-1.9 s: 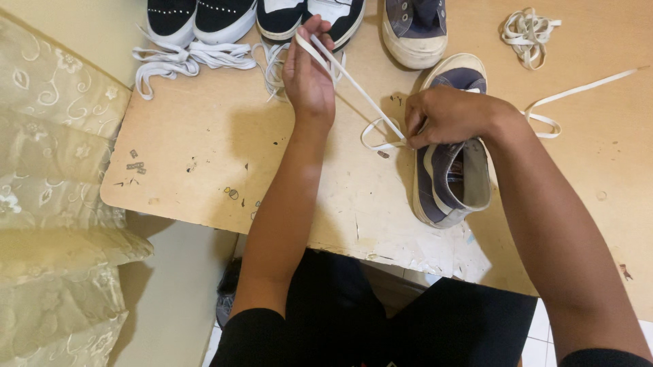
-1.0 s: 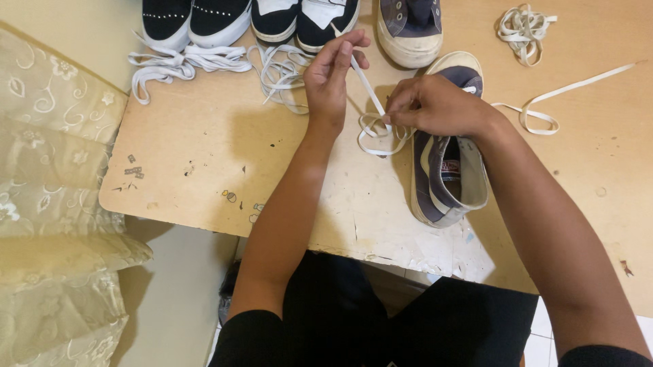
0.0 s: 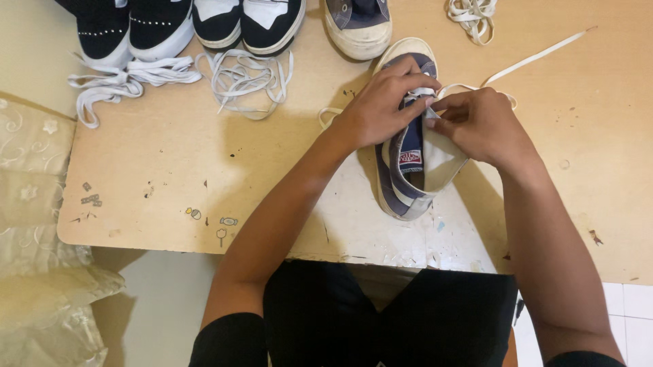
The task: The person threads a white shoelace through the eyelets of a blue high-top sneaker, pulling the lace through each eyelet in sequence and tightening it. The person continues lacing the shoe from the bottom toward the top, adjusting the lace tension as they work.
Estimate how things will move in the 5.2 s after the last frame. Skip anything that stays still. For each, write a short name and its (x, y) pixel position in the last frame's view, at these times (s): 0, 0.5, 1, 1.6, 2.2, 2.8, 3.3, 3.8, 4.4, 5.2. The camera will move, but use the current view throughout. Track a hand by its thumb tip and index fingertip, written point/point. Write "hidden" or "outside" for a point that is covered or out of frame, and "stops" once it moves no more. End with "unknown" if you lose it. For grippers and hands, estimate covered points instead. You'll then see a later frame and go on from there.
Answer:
left hand: (427, 100)/(436, 88) (424, 111)/(429, 103) (424, 112)/(429, 107) (424, 108)/(425, 101) (422, 105)/(422, 96) (400, 106)/(407, 95) (396, 106)/(409, 99) (383, 107)/(398, 102) (399, 105)/(403, 102) (399, 110)/(401, 109)
right hand: (434, 127)/(436, 111) (442, 128)/(434, 119) (440, 127)/(433, 117) (439, 127)/(431, 118) (439, 117)/(434, 114) (493, 95)/(486, 88) (467, 92)/(471, 90) (465, 117)/(454, 96) (468, 105)/(477, 105) (439, 111)/(442, 118)

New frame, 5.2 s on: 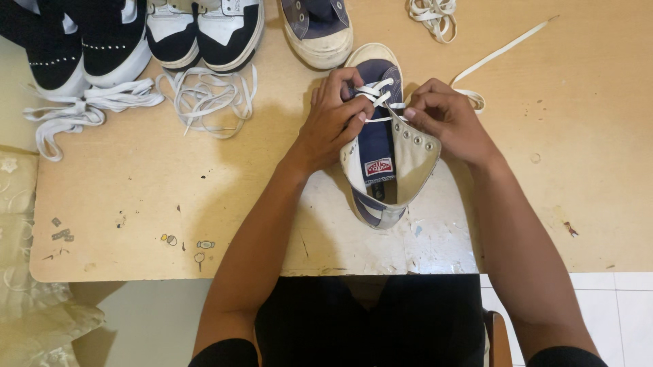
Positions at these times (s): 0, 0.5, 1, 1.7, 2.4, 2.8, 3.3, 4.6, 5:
left hand: (364, 119)/(366, 117) (366, 119)/(367, 116) (361, 118)/(360, 114) (364, 128)/(361, 93) (350, 115)/(354, 106) (345, 112)/(354, 103) (357, 103)/(358, 103) (357, 131)/(362, 125) (351, 128)/(357, 121)
right hand: (407, 115)/(411, 122) (432, 97)/(425, 108) (483, 94)/(484, 111) (426, 111)/(430, 110) (430, 112)/(432, 109) (480, 101)/(480, 102) (417, 119)/(425, 121) (403, 121)/(410, 118) (399, 127)/(403, 117)

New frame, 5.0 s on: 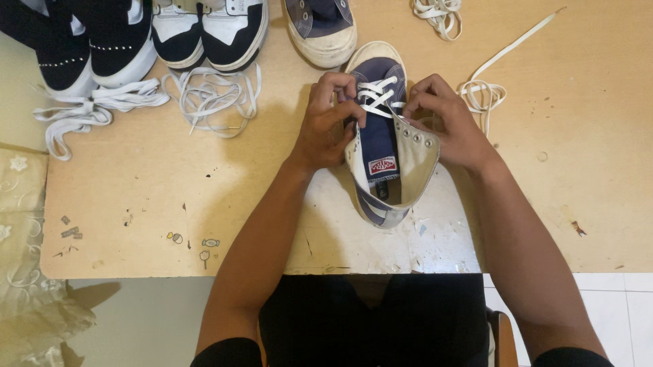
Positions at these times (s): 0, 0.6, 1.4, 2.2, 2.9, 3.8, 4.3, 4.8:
white shoelace: (381, 99) (381, 99) (382, 99) (394, 105) (398, 104) (381, 104) (378, 105) (374, 103)
left hand: (353, 126)/(359, 119) (361, 112)/(361, 104) (368, 129)/(365, 127) (367, 123)/(363, 130) (368, 125)/(365, 130) (357, 129)/(348, 128) (349, 141)/(345, 110) (346, 141)/(348, 118)
right hand: (402, 126)/(406, 116) (403, 119)/(412, 118) (408, 119)/(416, 122) (470, 68)/(494, 80) (503, 40)/(528, 47) (432, 32)/(420, 7) (397, 98)/(372, 72) (395, 130)/(397, 119)

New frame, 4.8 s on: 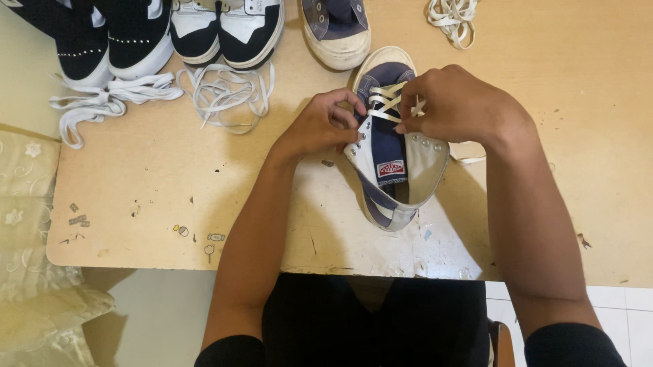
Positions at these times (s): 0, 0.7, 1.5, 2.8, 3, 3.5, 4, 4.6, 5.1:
white shoelace: (388, 104) (376, 102) (370, 109) (391, 111) (393, 109) (389, 107) stops
left hand: (358, 140)/(361, 118) (355, 138)/(360, 126) (352, 123)/(358, 125) (340, 113)/(335, 108) (369, 128)/(365, 120) (276, 131)/(279, 127) (369, 119)/(362, 119) (324, 111)/(320, 104) (353, 125)/(347, 122)
right hand: (407, 131)/(409, 120) (380, 119)/(378, 107) (374, 129)/(371, 116) (405, 97)/(409, 95) (402, 96)/(409, 93) (413, 109)/(414, 101) (404, 108)/(410, 101) (399, 107)/(400, 100) (397, 111)/(391, 99)

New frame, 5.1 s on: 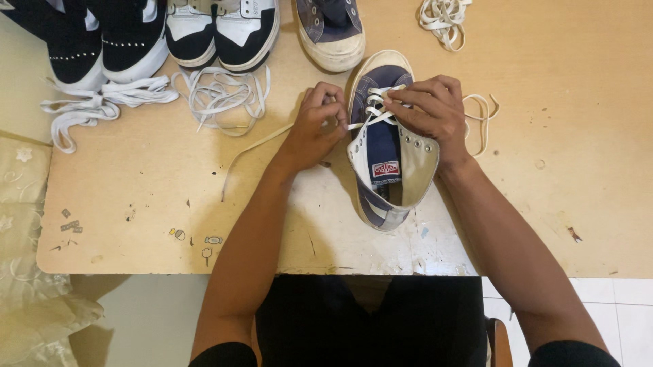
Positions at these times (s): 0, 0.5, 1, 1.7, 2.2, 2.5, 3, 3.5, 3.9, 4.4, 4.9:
left hand: (346, 129)/(340, 126) (340, 121)/(333, 112) (338, 132)/(332, 130) (330, 145)/(322, 141) (357, 148)/(363, 139) (361, 151)/(364, 139) (361, 130)/(354, 129) (342, 131)/(336, 133) (348, 135)/(365, 112) (360, 140)/(370, 132) (354, 129)/(376, 120)
right hand: (389, 116)/(383, 104) (390, 118)/(382, 103) (390, 118)/(385, 102) (413, 101)/(404, 84) (431, 141)/(419, 142) (423, 142)/(421, 140) (412, 114)/(413, 118) (422, 120)/(425, 125) (417, 117)/(422, 125) (404, 145)/(401, 131) (479, 86)/(476, 82)

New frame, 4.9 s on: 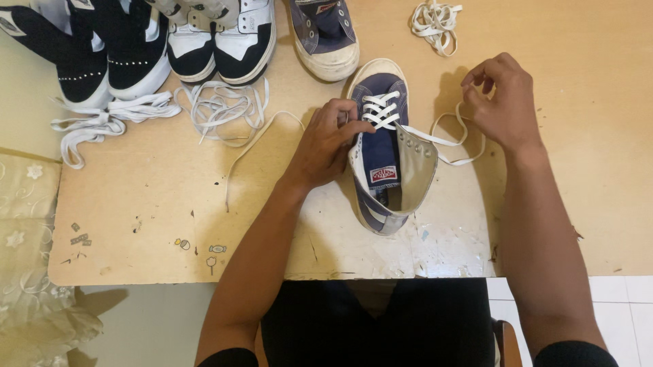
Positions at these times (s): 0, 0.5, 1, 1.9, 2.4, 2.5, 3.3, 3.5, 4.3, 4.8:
white shoelace: (383, 114) (382, 114) (380, 115) (376, 119) (373, 120) (368, 121) (367, 120) (374, 122) (368, 123) (330, 128)
left hand: (348, 137)/(369, 128) (346, 137)/(364, 129) (352, 132)/(358, 135) (347, 151)/(351, 133) (346, 149)/(344, 132) (347, 149)/(341, 132) (341, 146)/(334, 150) (342, 152)/(342, 153) (307, 92)/(319, 80) (282, 81)/(294, 76)
right hand: (471, 90)/(468, 86) (506, 88)/(512, 90) unknown

